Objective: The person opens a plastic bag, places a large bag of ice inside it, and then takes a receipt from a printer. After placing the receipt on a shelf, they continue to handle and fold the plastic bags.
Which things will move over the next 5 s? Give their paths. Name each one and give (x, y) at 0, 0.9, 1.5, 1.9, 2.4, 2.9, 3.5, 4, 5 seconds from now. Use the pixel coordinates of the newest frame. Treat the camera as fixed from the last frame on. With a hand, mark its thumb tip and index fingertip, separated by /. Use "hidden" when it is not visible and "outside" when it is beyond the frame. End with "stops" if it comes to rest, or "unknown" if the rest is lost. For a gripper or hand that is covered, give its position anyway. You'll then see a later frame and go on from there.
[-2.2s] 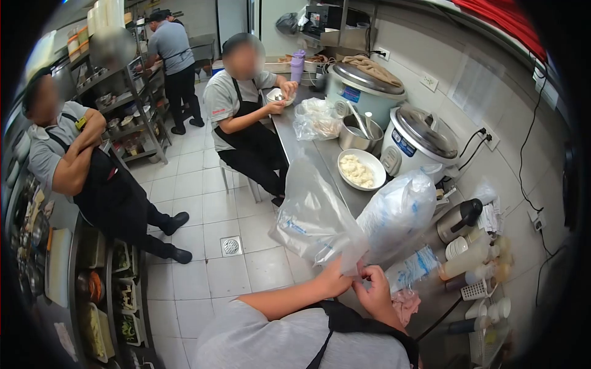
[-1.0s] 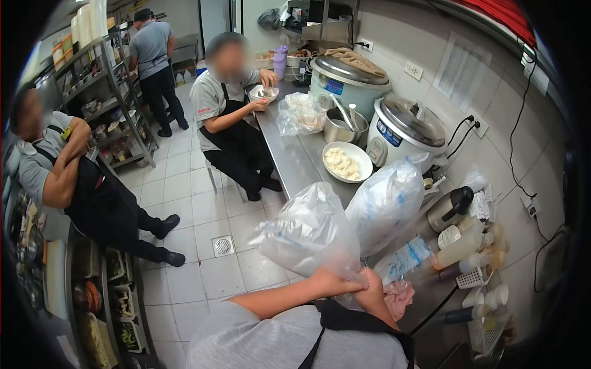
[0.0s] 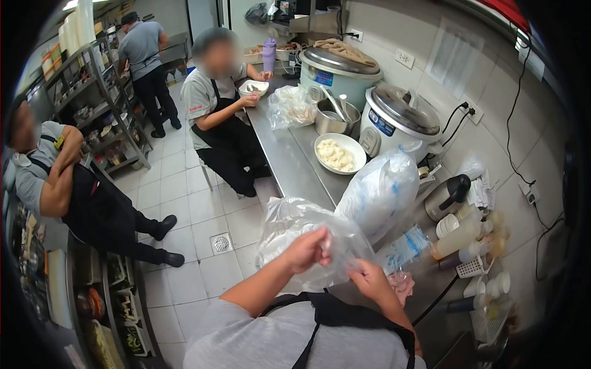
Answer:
clear plastic bag with blue print: (312, 240) (363, 182) (387, 156) (391, 172) (384, 180) (381, 201) (387, 201) (385, 204) (382, 204)
left hand: (322, 227)/(329, 243) (362, 199)/(375, 191) (365, 173)/(382, 176) (356, 181)/(371, 188) (355, 187)/(365, 193) (349, 200)/(356, 201) (349, 204)/(354, 202) (347, 197)/(356, 202) (346, 221)/(353, 224)
right hand: (347, 277)/(350, 267) (442, 169)/(430, 165) (405, 177)/(396, 178) (403, 188)/(394, 189) (404, 187)/(396, 185) (382, 212)/(387, 203) (443, 163)/(440, 158) (399, 172)/(408, 170) (401, 168)/(410, 169)

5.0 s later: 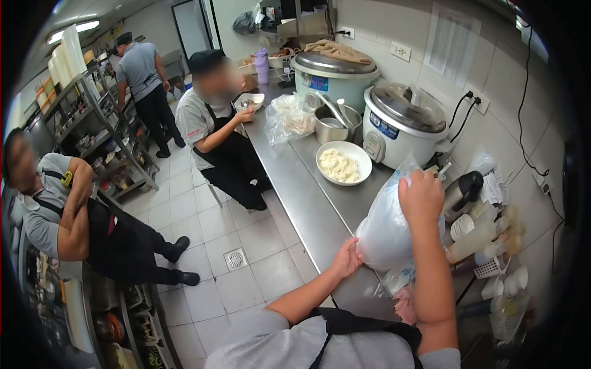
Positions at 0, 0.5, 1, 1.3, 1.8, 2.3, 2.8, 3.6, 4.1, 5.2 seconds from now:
clear plastic bag with blue print: (390, 220) (385, 223) (382, 226) (380, 226) (383, 226) (381, 226) (384, 216) (375, 212) (377, 215) (398, 202)
left hand: (353, 238)/(362, 240) (350, 209)/(359, 217) (351, 235)/(354, 238) (349, 215)/(356, 222) (354, 222)/(360, 227) (346, 217)/(355, 223) (348, 210)/(356, 218) (333, 195)/(339, 200) (336, 218)/(338, 221) (365, 253)/(366, 249)
right hand: (407, 182)/(416, 182) (402, 198)/(414, 198) (395, 189)/(403, 189) (400, 190)/(409, 192) (408, 190)/(413, 194) (391, 188)/(405, 185) (395, 198)/(407, 196) (390, 191)/(404, 189) (396, 191)/(403, 182) (404, 311)/(407, 303)

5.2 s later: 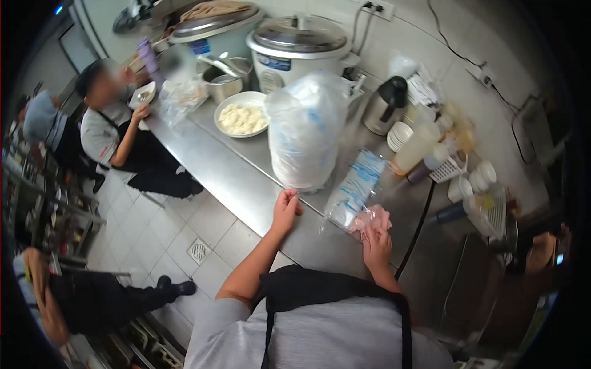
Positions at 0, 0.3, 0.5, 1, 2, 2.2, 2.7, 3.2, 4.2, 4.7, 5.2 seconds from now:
clear plastic bag with blue print: hidden hidden hidden hidden hidden hidden hidden (333, 223) (314, 211) (284, 194) (256, 176)
left hand: (296, 197)/(296, 193) (298, 213)/(299, 208) (301, 214)/(301, 210) (319, 224)/(313, 212) (338, 226)/(334, 214) (336, 225)/(332, 212) (331, 226)/(327, 213) (329, 216)/(327, 207) (309, 213)/(312, 204) (254, 189)/(278, 186) (244, 193)/(252, 189)
right hand: (367, 242)/(367, 232) (372, 231)/(373, 230) (345, 233)/(347, 224) (346, 221)/(349, 220) (345, 226)/(344, 224) (347, 221)/(349, 219) (347, 219)/(348, 217) (317, 259)/(317, 257) (365, 231)/(370, 219) (371, 228)/(377, 225) (365, 240)/(374, 225)

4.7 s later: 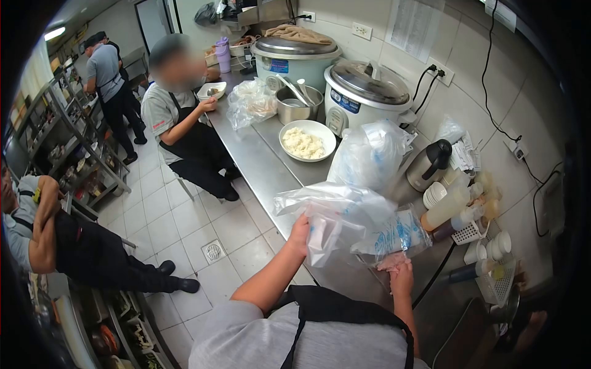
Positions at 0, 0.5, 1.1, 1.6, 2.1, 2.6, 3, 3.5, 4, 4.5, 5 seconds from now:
clear plastic bag with blue print: (334, 217) (317, 194) (328, 212) (338, 207) (324, 208) (312, 238) (329, 250) (299, 251) (290, 251) (307, 243) (291, 236)
left hand: (311, 205)/(331, 209) (302, 206)/(310, 205) (325, 224)/(332, 221) (313, 219)/(319, 217) (327, 238)/(326, 234) (336, 266)/(328, 278) (320, 252)/(319, 268) (228, 219)/(217, 192) (313, 285)/(313, 260) (310, 264)/(310, 247) (288, 241)/(313, 238)
right hand: (392, 269)/(398, 268) (386, 277)/(397, 266) (348, 252)/(346, 250) (376, 226)/(374, 223) (340, 257)/(356, 234) (343, 250)/(347, 256) (359, 252)/(359, 257) (346, 259)/(347, 262) (335, 267)/(334, 269) (325, 281)/(318, 269) (327, 261)/(312, 262)

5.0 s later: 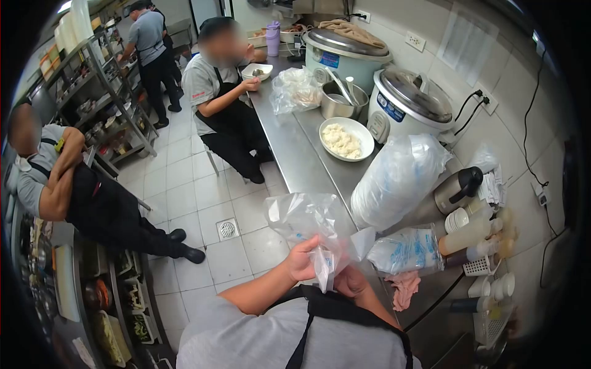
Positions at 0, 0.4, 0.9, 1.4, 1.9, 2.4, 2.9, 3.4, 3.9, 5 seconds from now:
clear plastic bag with blue print: (316, 231) (309, 222) (301, 216) (286, 249) (291, 235) (301, 231) (298, 235) (304, 253) (303, 241) (341, 274)
left hand: (313, 235)/(338, 237) (293, 211)/(310, 208) (256, 207)/(258, 206) (316, 256)/(312, 260) (286, 240)/(289, 243) (278, 230)/(279, 233) (271, 238)/(270, 227) (298, 239)/(296, 220) (326, 276)/(336, 244) (325, 256)/(325, 251)
right hand: (344, 263)/(329, 261) (362, 251)/(356, 252) (343, 248)/(345, 248) (312, 265)/(314, 264) (328, 246)/(334, 250) (331, 240)/(338, 243) (328, 241)/(334, 236) (303, 272)/(309, 248) (317, 271)/(317, 264) (369, 287)/(362, 276)

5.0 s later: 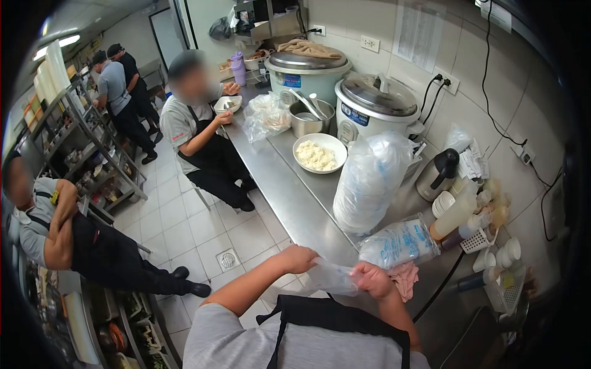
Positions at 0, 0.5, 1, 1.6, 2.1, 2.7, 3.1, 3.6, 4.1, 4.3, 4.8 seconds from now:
clear plastic bag with blue print: (332, 277) (334, 260) (345, 256) (335, 261) (320, 272) (318, 268) (318, 269) (319, 270) (317, 266) stops
left hand: (315, 264)/(315, 260) (324, 234)/(320, 247) (332, 262)/(329, 266) (330, 239)/(329, 253) (307, 230)/(316, 253) (152, 168)/(146, 156) (127, 192)/(126, 181) (137, 202)/(137, 191) (112, 216)/(108, 208) (74, 230)/(65, 214) unknown
right hand: (358, 283)/(350, 274) (374, 255)/(371, 255) (409, 210)/(404, 216) (378, 233)/(378, 235) (356, 244)/(355, 249) (347, 258)/(349, 260) (350, 257)/(350, 259) (350, 257)/(351, 259) stops

